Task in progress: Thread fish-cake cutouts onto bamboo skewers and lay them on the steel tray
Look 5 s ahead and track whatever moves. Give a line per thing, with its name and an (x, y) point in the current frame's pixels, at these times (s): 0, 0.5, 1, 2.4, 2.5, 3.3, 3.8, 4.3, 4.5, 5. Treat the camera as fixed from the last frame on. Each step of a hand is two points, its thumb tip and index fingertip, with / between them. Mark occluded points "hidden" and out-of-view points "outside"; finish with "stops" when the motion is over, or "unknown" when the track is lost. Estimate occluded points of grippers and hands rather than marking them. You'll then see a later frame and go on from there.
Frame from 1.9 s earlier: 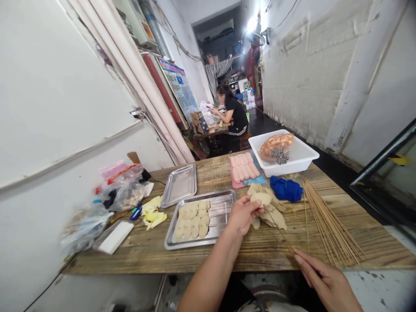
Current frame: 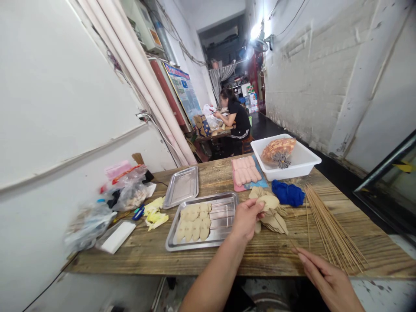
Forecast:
bamboo skewer: (284, 232) (286, 236) (286, 233) (282, 225) (282, 225) (281, 228) (292, 234) (301, 233) stops
beige fish-cake cutout: (268, 202) (272, 205) (272, 210) (282, 222) (282, 222) (281, 222) (294, 234) (301, 237) stops
left hand: (267, 202)/(267, 201) (270, 204)/(269, 203) (263, 200)/(269, 200) (271, 209)/(282, 212) (276, 213)/(283, 215) (285, 224)/(286, 220) (293, 228)/(298, 232) (270, 205)/(270, 197) (269, 204)/(273, 200) (270, 201)/(269, 197)
right hand: (300, 261)/(292, 250) (301, 264)/(291, 254) (297, 258)/(288, 248) (291, 245)/(283, 242) (291, 245)/(283, 241) (290, 248)/(283, 243) (296, 253)/(288, 251) (306, 255)/(298, 249) (308, 257)/(299, 251) (310, 254)/(301, 249)

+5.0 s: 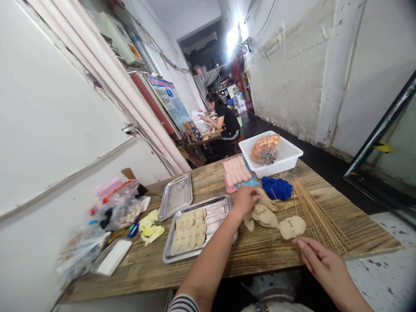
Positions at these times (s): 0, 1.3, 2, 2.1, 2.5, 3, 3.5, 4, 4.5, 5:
bamboo skewer: (291, 224) (276, 232) (275, 230) (275, 229) (273, 227) (272, 229) (272, 229) (270, 225) (271, 225) (268, 221)
beige fish-cake cutout: (292, 227) (281, 239) (280, 239) (280, 238) (277, 236) (276, 239) (277, 239) (276, 237) (276, 236) (272, 231)
left hand: (259, 198)/(259, 195) (251, 195)/(249, 189) (254, 197)/(253, 193) (254, 197)/(252, 193) (254, 199)/(253, 194) (253, 197)/(250, 193) (251, 198)/(249, 196) (252, 196)/(253, 196) (256, 199)/(257, 198) (251, 196)/(256, 195)
right hand: (298, 243)/(291, 240) (288, 256)/(282, 254) (287, 254)/(280, 252) (286, 253)/(279, 251) (284, 251)/(277, 249) (286, 256)/(277, 250) (286, 255)/(278, 249) (284, 254)/(277, 246) (284, 253)/(277, 247) (279, 248)/(273, 243)

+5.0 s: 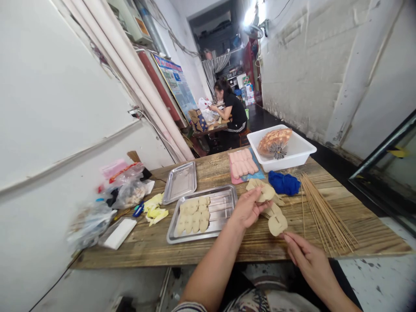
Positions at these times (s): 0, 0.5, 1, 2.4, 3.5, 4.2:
bamboo skewer: (274, 214) (272, 215) (270, 215) (284, 212) (305, 216) (303, 214)
beige fish-cake cutout: (278, 224) (276, 225) (273, 221) (287, 220) (308, 224) (307, 224)
beige fish-cake cutout: (265, 192) (261, 196) (261, 197) (280, 204) (301, 207) (300, 207)
left hand: (260, 189)/(265, 188) (261, 191)/(264, 190) (262, 196)/(264, 193) (266, 205)/(261, 196) (269, 194)/(270, 196) (269, 195)/(270, 195)
right hand: (284, 240)/(277, 235) (284, 242)/(281, 237) (279, 238)/(276, 233) (295, 236)/(290, 231) (315, 240)/(311, 237) (313, 241)/(309, 237)

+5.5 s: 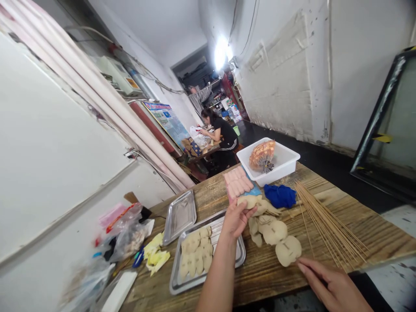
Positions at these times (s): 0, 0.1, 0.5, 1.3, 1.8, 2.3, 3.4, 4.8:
beige fish-cake cutout: (289, 250) (287, 251) (285, 250) (285, 249) (286, 248) (283, 246) (285, 243) (286, 241)
beige fish-cake cutout: (248, 202) (249, 203) (251, 204) (250, 203) (252, 202) (252, 202) (255, 204) (257, 208)
left hand: (247, 202)/(246, 198) (248, 202)/(247, 198) (249, 202)/(251, 200) (247, 203)/(248, 202) (253, 206)/(251, 201) (252, 206)/(248, 201) (254, 207)/(253, 204) (255, 204)/(259, 205)
right hand: (302, 268)/(293, 263) (301, 269)/(291, 264) (297, 267)/(288, 262) (297, 267)/(288, 262) (296, 264)/(287, 257) (295, 263)/(286, 258) (296, 262)/(287, 253) (298, 258)/(290, 251)

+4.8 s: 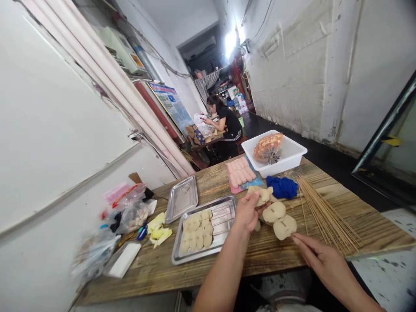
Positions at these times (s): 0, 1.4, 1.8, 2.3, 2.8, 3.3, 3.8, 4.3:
beige fish-cake cutout: (285, 227) (284, 226) (285, 226) (286, 221) (282, 219) stops
beige fish-cake cutout: (261, 195) (264, 200) (267, 198) (269, 196) (266, 195) stops
left hand: (259, 192)/(263, 193) (271, 200)/(265, 194) (268, 201)/(271, 199) (267, 199)/(271, 194) (276, 207)/(280, 207) (277, 209)/(275, 207) (272, 206)/(275, 205) (272, 205)/(276, 206)
right hand: (295, 243)/(288, 237) (296, 244)/(288, 236) (296, 242)/(288, 237) (296, 237)/(290, 232) (287, 232)/(286, 242) (290, 245)/(286, 245) stops

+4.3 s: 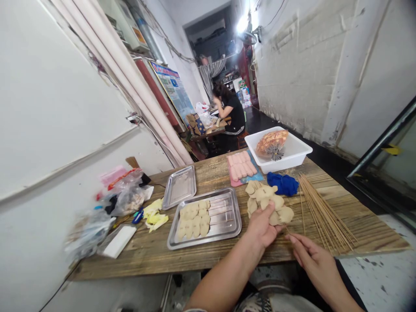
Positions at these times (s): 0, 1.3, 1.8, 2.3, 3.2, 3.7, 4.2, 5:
bamboo skewer: (280, 218) (303, 204) (309, 213) (293, 226) (287, 228) (286, 226) (284, 225) (280, 226)
beige fish-cake cutout: (281, 216) (305, 206) (311, 215) (295, 228) (289, 232) (289, 230) (286, 227) (285, 232)
beige fish-cake cutout: (273, 203) (297, 192) (302, 201) (284, 214) (279, 218) (279, 216) (277, 214) (276, 217)
beige fish-cake cutout: (266, 192) (290, 181) (295, 188) (277, 203) (270, 206) (270, 204) (269, 203) (267, 207)
left hand: (274, 201)/(277, 202) (251, 184)/(251, 182) (260, 195)/(254, 192) (262, 190)/(260, 190) (260, 189)/(259, 189) (263, 191)/(262, 191) (262, 189)/(260, 190) (260, 189)/(258, 188)
right hand: (290, 240)/(284, 237) (315, 233)/(310, 227) (324, 243)/(317, 237) (310, 257)/(302, 251) (305, 260)/(297, 255) (304, 258)/(296, 252) (301, 255)/(293, 248) (300, 258)/(289, 247)

